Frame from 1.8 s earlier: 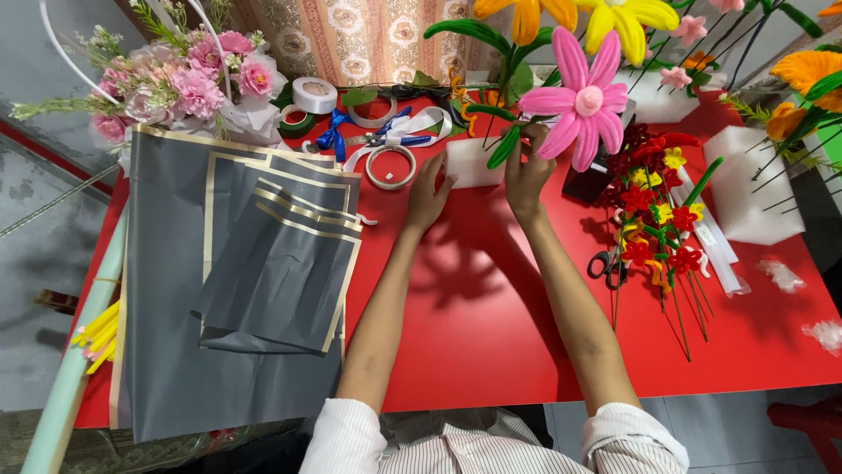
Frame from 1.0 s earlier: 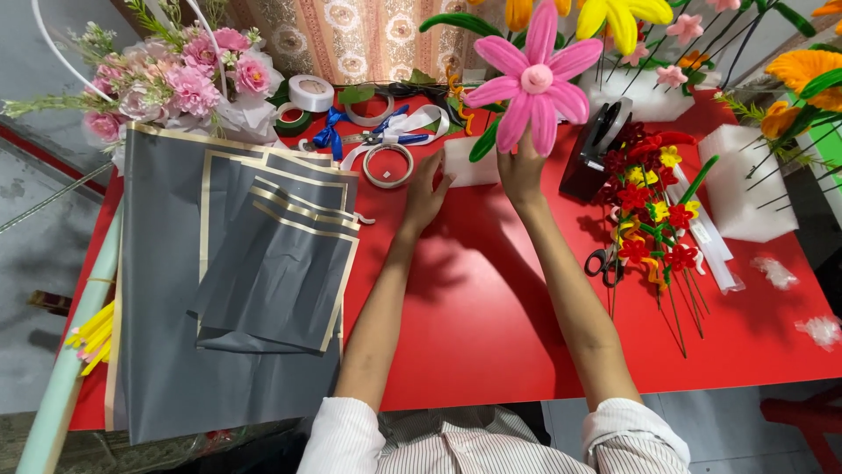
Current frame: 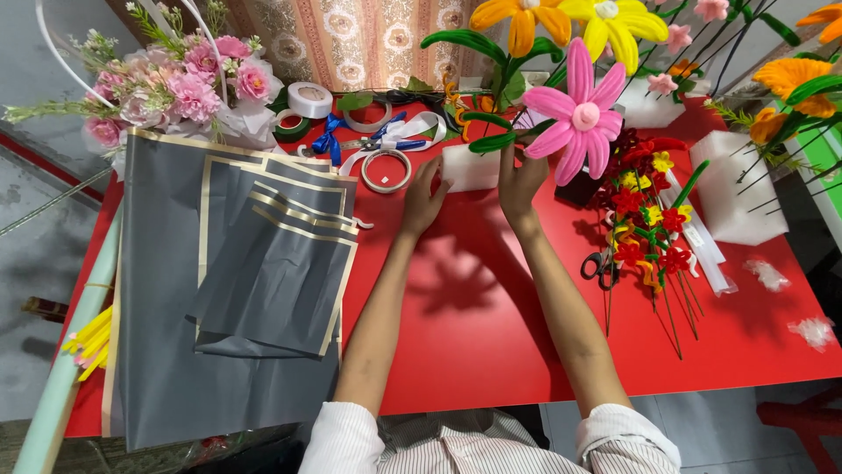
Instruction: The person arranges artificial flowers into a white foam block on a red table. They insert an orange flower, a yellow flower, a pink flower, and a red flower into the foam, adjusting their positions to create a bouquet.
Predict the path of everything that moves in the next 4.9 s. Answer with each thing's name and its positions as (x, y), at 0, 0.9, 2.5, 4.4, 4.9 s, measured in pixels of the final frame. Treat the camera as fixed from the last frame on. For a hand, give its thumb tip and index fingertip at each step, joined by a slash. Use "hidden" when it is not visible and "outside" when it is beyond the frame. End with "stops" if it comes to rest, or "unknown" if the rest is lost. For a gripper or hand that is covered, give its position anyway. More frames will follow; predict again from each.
large pink pipe-cleaner flower: (584, 117) (554, 58) (565, 61) hidden hidden
large yellow pipe-cleaner flower: (606, 13) (606, 13) (614, 15) (651, 5) (651, 5)
right hand: (512, 135)/(513, 135) (504, 119)/(508, 115) outside unknown

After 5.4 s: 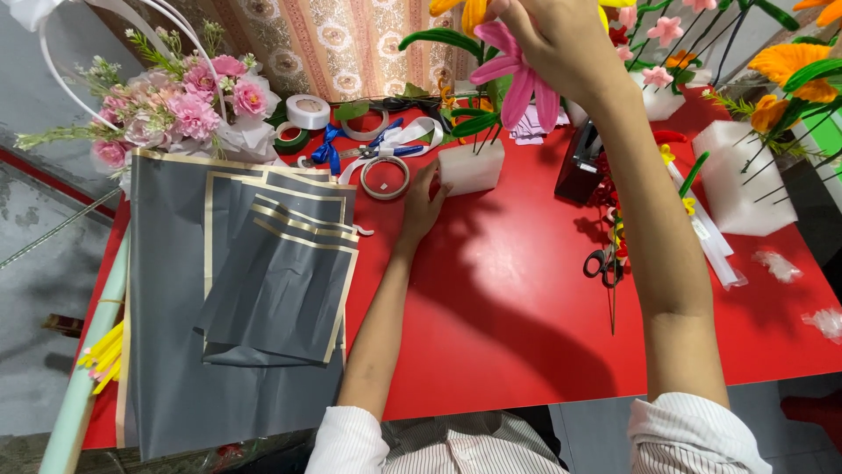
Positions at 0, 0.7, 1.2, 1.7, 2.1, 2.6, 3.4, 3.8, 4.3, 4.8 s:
large pink pipe-cleaner flower: (529, 63) (542, 56) (547, 66) (538, 47) stops
right hand: outside/(492, 21) outside/(556, 6) outside/(570, 41) outside/(598, 3) (587, 124)/(575, 121) (494, 122)/(498, 113) (513, 129)/(510, 120) (673, 158)/(663, 152) (669, 228)/(689, 236) (682, 225)/(681, 218)

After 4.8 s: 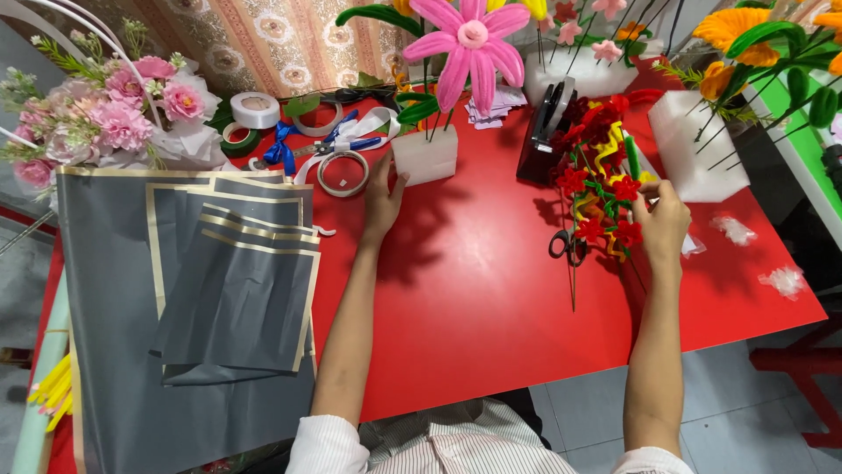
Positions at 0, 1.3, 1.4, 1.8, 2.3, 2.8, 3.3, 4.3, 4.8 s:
large pink pipe-cleaner flower: (472, 36) (472, 36) (472, 36) (469, 32) (457, 4) (456, 4) outside outside (474, 10)
large red pipe-cleaner flower: (608, 111) (688, 73) (712, 73) (766, 80) (745, 86) (709, 40) (715, 42) outside (578, 14)
large orange pipe-cleaner flower: (404, 5) hidden hidden hidden (370, 7) (370, 13) (367, 11) (372, 9) (370, 26)
left hand: (405, 170)/(395, 146) (404, 169)/(393, 147) (404, 169)/(393, 147) (405, 172)/(392, 148) (412, 184)/(389, 139) (425, 191)/(407, 147) (423, 180)/(421, 152) (425, 186)/(418, 152) (425, 187)/(417, 152)
right hand: (644, 198)/(642, 192) (684, 179)/(683, 177) (695, 183)/(693, 186) (712, 172)/(707, 171) (652, 133)/(646, 132) (570, 124)/(571, 121) (556, 119)/(548, 108) (465, 97)/(459, 100) (476, 110)/(469, 115)

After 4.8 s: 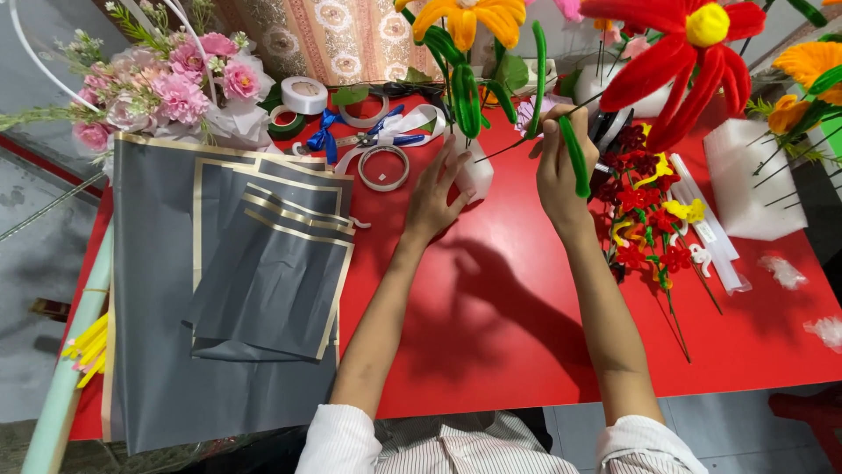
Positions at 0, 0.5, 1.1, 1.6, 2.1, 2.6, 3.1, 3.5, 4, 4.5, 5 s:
large red pipe-cleaner flower: (704, 29) (669, 27) (659, 26) (642, 29) (640, 25) (637, 44) (665, 24) (679, 14) (721, 21) (625, 52) (697, 39)
right hand: (553, 118)/(543, 122) (550, 118)/(539, 126) (542, 104)/(531, 110) (528, 108)/(517, 114) (530, 111)/(520, 117) (531, 119)/(521, 119) (505, 149)/(516, 133) (487, 149)/(487, 152) (502, 143)/(496, 146) (492, 152)/(487, 157) (494, 147)/(491, 152)

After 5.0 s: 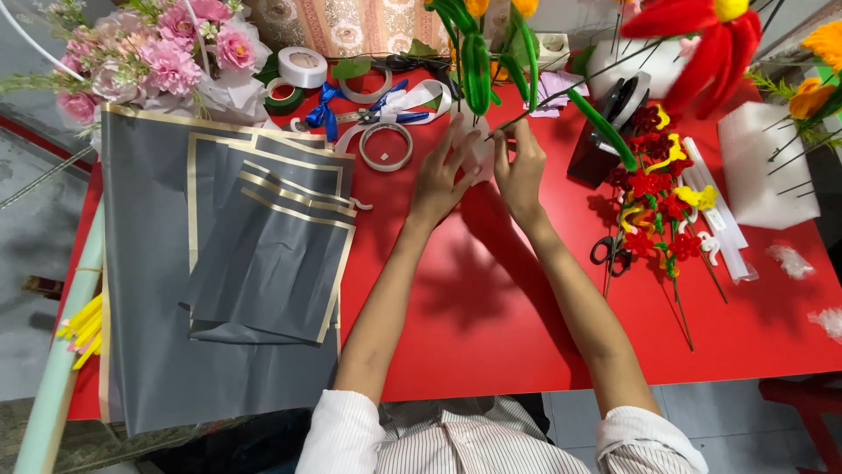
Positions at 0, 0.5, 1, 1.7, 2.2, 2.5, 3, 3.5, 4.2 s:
large red pipe-cleaner flower: (725, 13) (658, 2) (621, 4) (613, 44) (608, 32) (622, 15) outside outside outside
right hand: (500, 128)/(497, 133) (491, 134)/(490, 138) (494, 128)/(491, 136) (488, 134)/(488, 140) (488, 132)/(487, 137) (492, 131)/(492, 138) (519, 119)/(514, 124) (518, 115)/(513, 121) (498, 125)/(496, 132)

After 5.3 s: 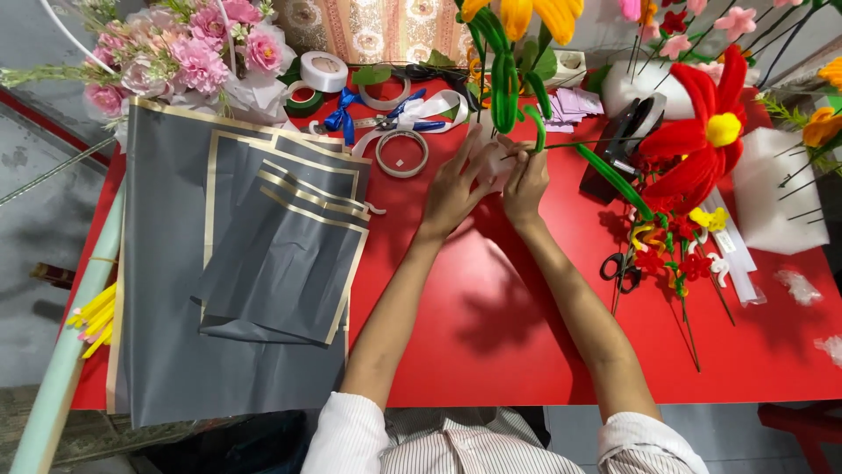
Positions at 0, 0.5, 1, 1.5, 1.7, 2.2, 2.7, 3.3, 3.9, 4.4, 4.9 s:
large pink pipe-cleaner flower: (629, 8) (629, 8) (629, 8) (629, 8) (629, 8) (629, 8) (629, 8) (629, 8) (629, 8) outside (602, 44)
large red pipe-cleaner flower: (718, 130) (649, 16) (626, 30) (612, 30) (614, 32) (593, 48) (619, 59) (615, 40) (602, 35) (465, 15) (465, 62)
large orange pipe-cleaner flower: (522, 9) (522, 9) (522, 9) (522, 9) (522, 9) (522, 9) (522, 9) (522, 9) (522, 9) outside outside
left hand: (494, 175)/(499, 144) (489, 174)/(497, 145) (487, 172)/(498, 141) (489, 172)/(497, 140) (488, 173)/(496, 141) (491, 176)/(492, 142) (484, 175)/(494, 143) (486, 174)/(496, 142) (490, 172)/(497, 140) (462, 163)/(479, 136) (464, 167)/(451, 137)
right hand: (525, 150)/(513, 151) (517, 141)/(506, 147) (509, 146)/(502, 152) (507, 149)/(503, 143) (508, 147)/(505, 144) (506, 148)/(504, 148) (509, 149)/(508, 149) (508, 148)/(506, 150) (505, 148)/(504, 149) (492, 158)/(493, 142) (507, 154)/(518, 135)

